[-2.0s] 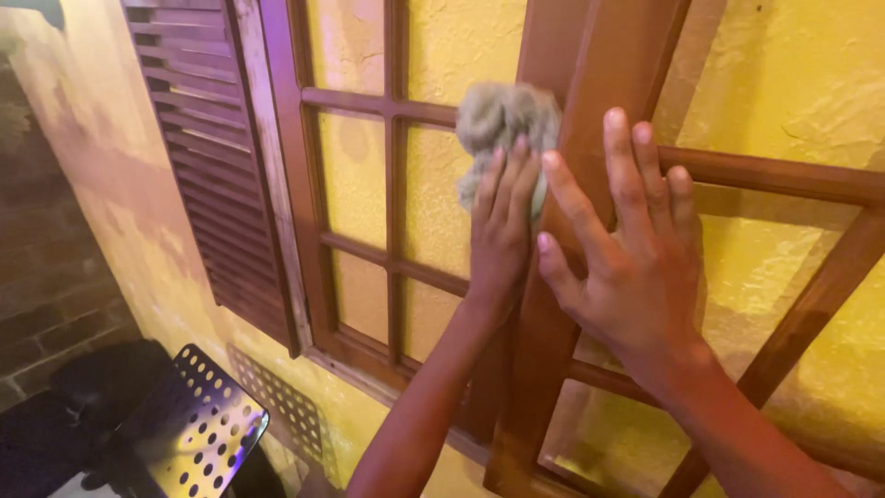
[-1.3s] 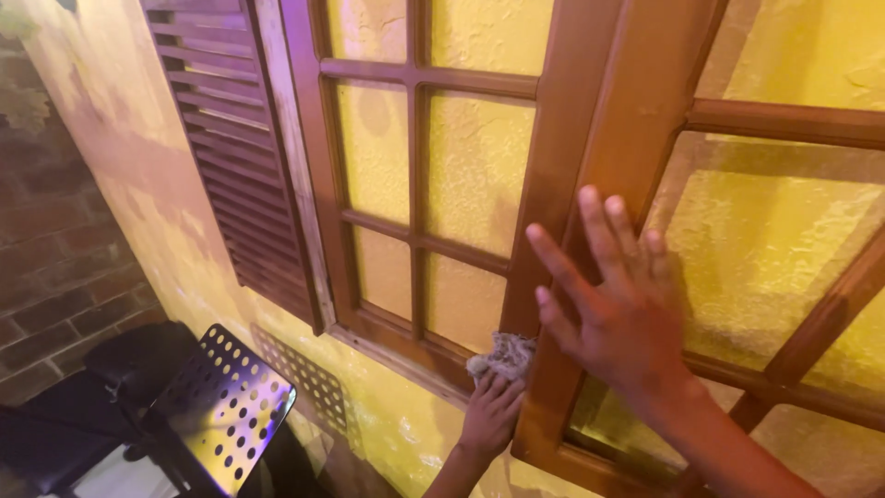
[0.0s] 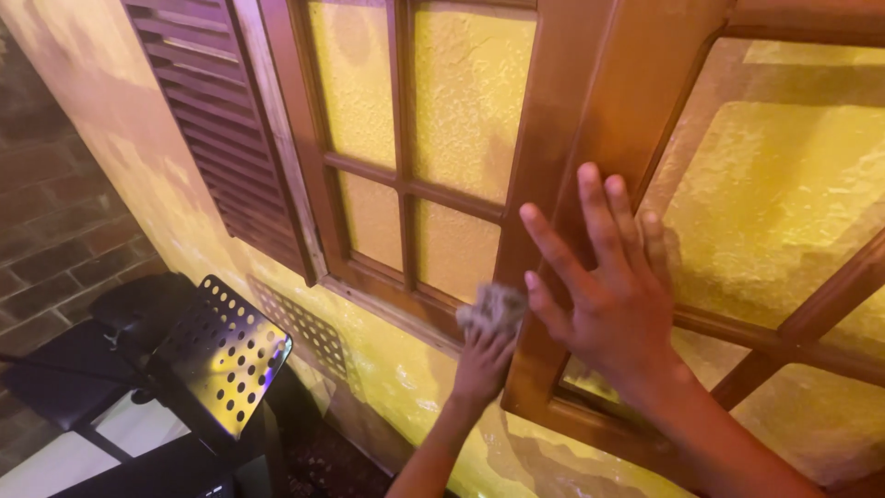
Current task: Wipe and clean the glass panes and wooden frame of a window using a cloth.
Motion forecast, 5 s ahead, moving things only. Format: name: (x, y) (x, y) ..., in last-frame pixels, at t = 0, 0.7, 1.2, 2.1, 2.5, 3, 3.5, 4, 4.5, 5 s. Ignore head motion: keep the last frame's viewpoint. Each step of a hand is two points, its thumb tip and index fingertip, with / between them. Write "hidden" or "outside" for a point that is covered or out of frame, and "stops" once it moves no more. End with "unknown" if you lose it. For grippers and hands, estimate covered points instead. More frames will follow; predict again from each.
grey cloth: (492, 311) (475, 328) (426, 309) (321, 288) (348, 306) (337, 299) (420, 359) (413, 326) (490, 302) (528, 316)
wooden window sash: (405, 125) (405, 125) (405, 125) (405, 125) (405, 125) (405, 125) (405, 125) (405, 125) (405, 125) (388, 169)
left hand: (512, 358)/(518, 334) (504, 372)/(501, 346) (449, 337)/(427, 312) (320, 302)/(301, 296) (357, 320)/(340, 315) (362, 314)/(349, 304) (445, 387)/(442, 364) (428, 370)/(420, 342) (450, 325)/(472, 306) (484, 301)/(483, 282)
right hand: (532, 269)/(530, 206) (475, 326)/(466, 272) (423, 320)/(416, 263) (393, 299)/(389, 254) (355, 300)/(347, 256) (372, 302)/(367, 259) (401, 320)/(394, 279) (426, 347)/(421, 297) (496, 338)/(526, 285) (530, 351)/(577, 300)

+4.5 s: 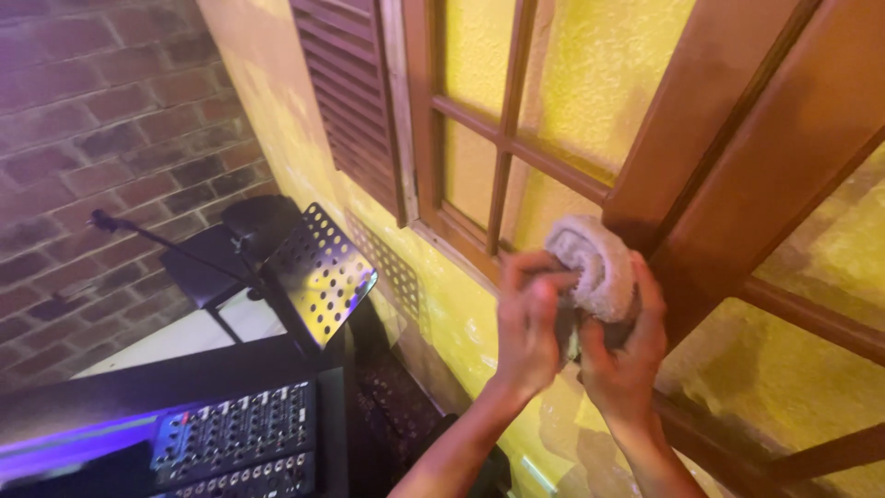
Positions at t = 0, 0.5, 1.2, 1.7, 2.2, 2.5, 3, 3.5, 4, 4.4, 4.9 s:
grey cloth: (590, 273) (632, 294) (558, 331) (432, 378) (343, 360) (321, 323) (337, 279) (283, 277) (178, 244) (203, 269) (172, 233)
wooden window sash: (512, 118) (501, 116) (447, 125) (387, 116) (312, 153) (299, 149) (306, 143) (302, 129) (309, 53) (304, 63) (302, 48)
left hand: (545, 287)/(570, 272) (582, 271)/(582, 251) (493, 301)/(496, 278) (358, 345)/(387, 306) (293, 336)/(310, 310) (247, 318)/(272, 306) (193, 298)/(223, 283) (183, 293)/(204, 274) (199, 291)/(192, 261) (200, 300)/(198, 274) (197, 314)/(220, 301)
right hand: (588, 311)/(636, 262) (626, 332)/(698, 288) (565, 378)/(629, 302) (444, 432)/(492, 332) (355, 408)/(398, 316) (327, 356)/(367, 278) (345, 301)/(379, 237) (282, 307)/(320, 241) (182, 290)/(146, 258) (217, 313)/(182, 289) (189, 285)/(146, 248)

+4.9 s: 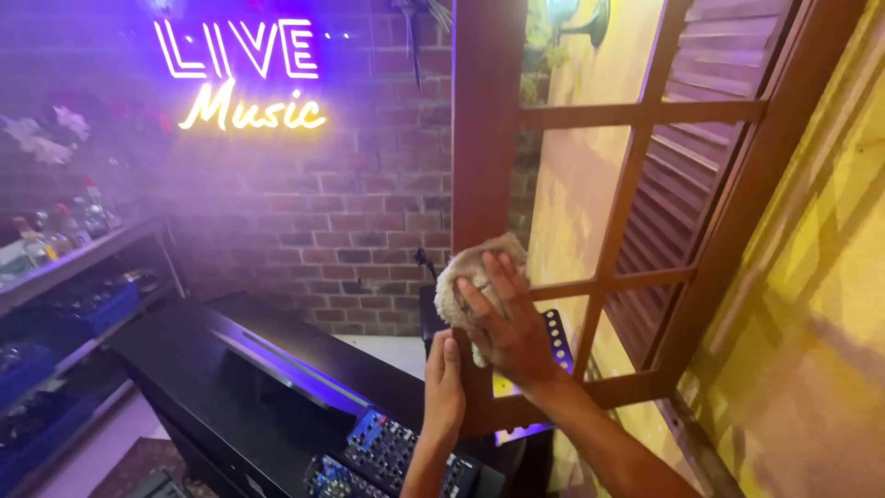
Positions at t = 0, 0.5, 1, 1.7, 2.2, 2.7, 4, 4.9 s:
grey cloth: (478, 281) (485, 203) (490, 108) outside outside outside outside (488, 153)
wooden window sash: (629, 187) (626, 165) (631, 141) (629, 111) (634, 108) (640, 106) (632, 106) (626, 132)
left hand: (451, 342)/(467, 341) (450, 333)/(469, 336) (447, 279)/(465, 270) (475, 75)/(456, 30) (471, 56)/(456, 8) (474, 59)/(461, 4) (468, 73)/(462, 11) (438, 140)/(454, 114)
right hand: (464, 319)/(462, 284) (477, 246)/(463, 199) (486, 169)/(463, 113) outside outside outside outside (487, 194)/(469, 150)

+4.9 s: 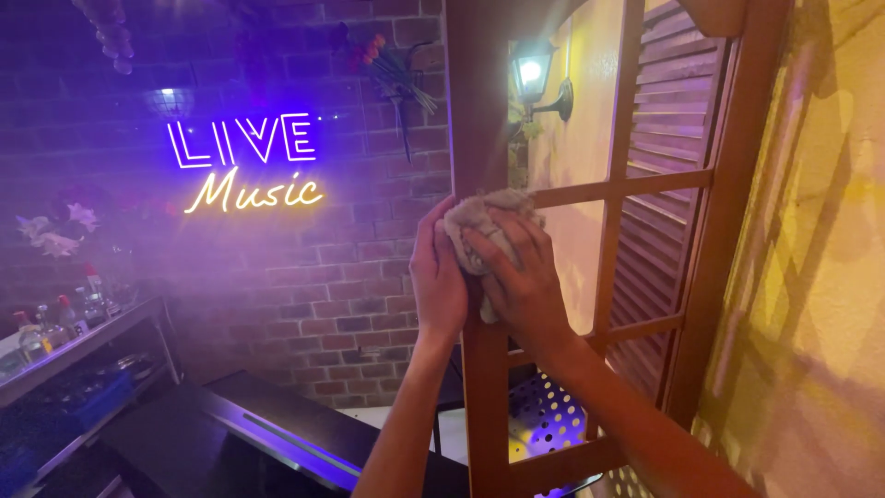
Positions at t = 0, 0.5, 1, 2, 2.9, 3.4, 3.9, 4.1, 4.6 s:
grey cloth: (487, 232) (495, 313) (502, 378) (494, 451) outside (622, 470) (662, 467) (645, 482) (662, 485)
wooden window sash: (614, 208) (617, 227) (619, 263) (601, 317) (607, 331) (618, 337) (627, 342) (613, 340) (610, 338)
left hand: (439, 224)/(452, 199) (448, 290)/(460, 271) (455, 354)/(467, 340) (451, 420)/(458, 403) (452, 473)/(465, 459) (477, 467)/(456, 449) outside/(584, 497) outside/(573, 483) (565, 492)/(567, 487)
right hand: (489, 270)/(469, 232) (491, 348)/(475, 316) (496, 410)/(477, 382) (481, 473)/(471, 453) outside (611, 486)/(625, 462) (652, 484)/(668, 457) outside/(649, 473) (634, 494)/(658, 468)

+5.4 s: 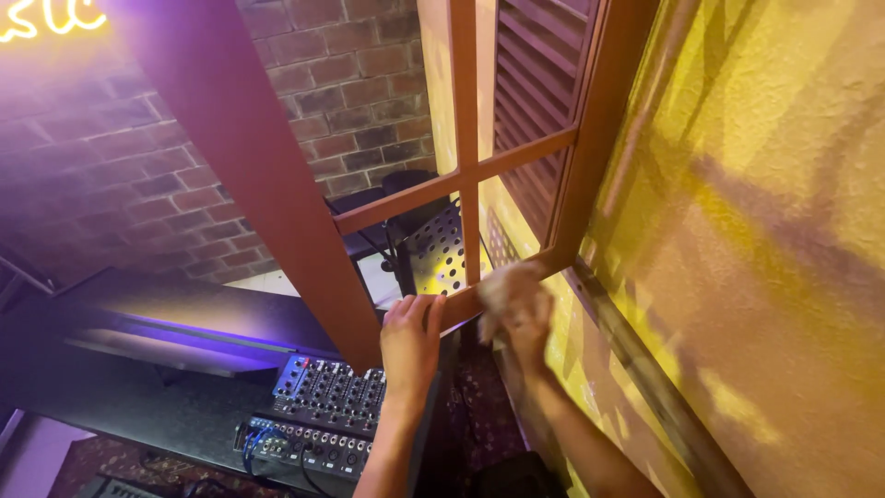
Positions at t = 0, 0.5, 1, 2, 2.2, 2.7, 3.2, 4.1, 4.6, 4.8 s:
grey cloth: (507, 293) (552, 269) (557, 250) (472, 240) (479, 285) (441, 203) (423, 183) (546, 158) (471, 214) (472, 254)
wooden window sash: (466, 138) (461, 127) (462, 116) (474, 98) (475, 96) (497, 40) (461, 23) (466, 32) (461, 28) (455, 36)
left hand: (440, 299)/(436, 305) (455, 284)/(442, 289) (467, 254)/(456, 239) (440, 264)/(444, 262) (438, 264)/(443, 264) (459, 284)/(459, 276) (364, 222)/(372, 196) (342, 235)/(377, 202) (431, 216)/(455, 208) (424, 219)/(449, 205)
right hand: (502, 303)/(506, 289) (544, 278)/(556, 257) (548, 259)/(571, 239) (469, 269)/(471, 238) (476, 299)/(474, 273) (439, 234)/(438, 192) (414, 216)/(401, 183) (515, 185)/(518, 152) (465, 242)/(460, 211) (458, 275)/(453, 250)

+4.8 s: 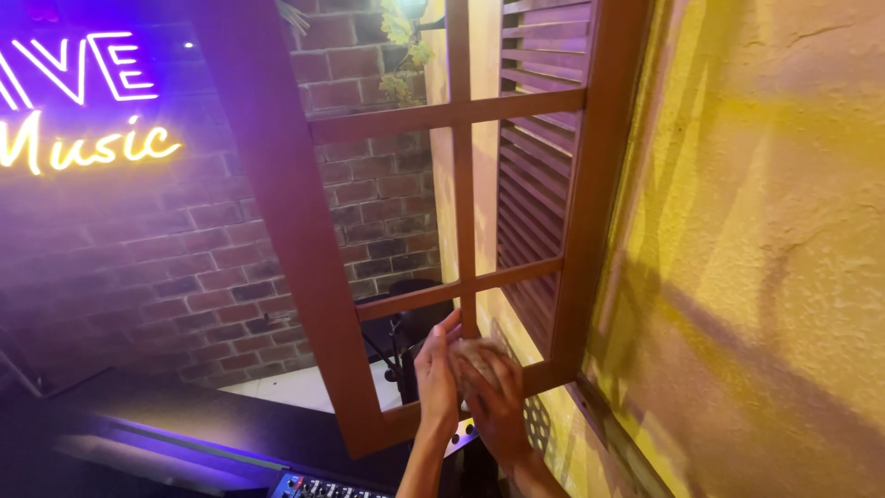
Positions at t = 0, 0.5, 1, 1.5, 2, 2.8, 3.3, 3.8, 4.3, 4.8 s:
grey cloth: (481, 362) (519, 333) (566, 284) (571, 284) (571, 371) (535, 394) (589, 274) (508, 282) (475, 152) (598, 134)
wooden window sash: (463, 180) (463, 185) (449, 198) (438, 185) (442, 191) (431, 191) (443, 183) (452, 180) (471, 181) (454, 159)
left hand: (436, 329)/(459, 314) (447, 335)/(462, 321) (462, 340)/(456, 328) (516, 372)/(522, 356) (515, 373)/(520, 370) (518, 366)/(519, 367) (501, 279)/(501, 261) (439, 249)/(442, 233) (423, 248)/(459, 243) (441, 222)/(447, 206)
right hand: (468, 383)/(463, 358) (500, 352)/(502, 329) (554, 301)/(566, 267) (559, 304)/(568, 276) (553, 382)/(560, 357) (523, 404)/(548, 383) (574, 286)/(600, 258) (496, 307)/(497, 274) (468, 190)/(460, 140) (567, 162)/(595, 114)

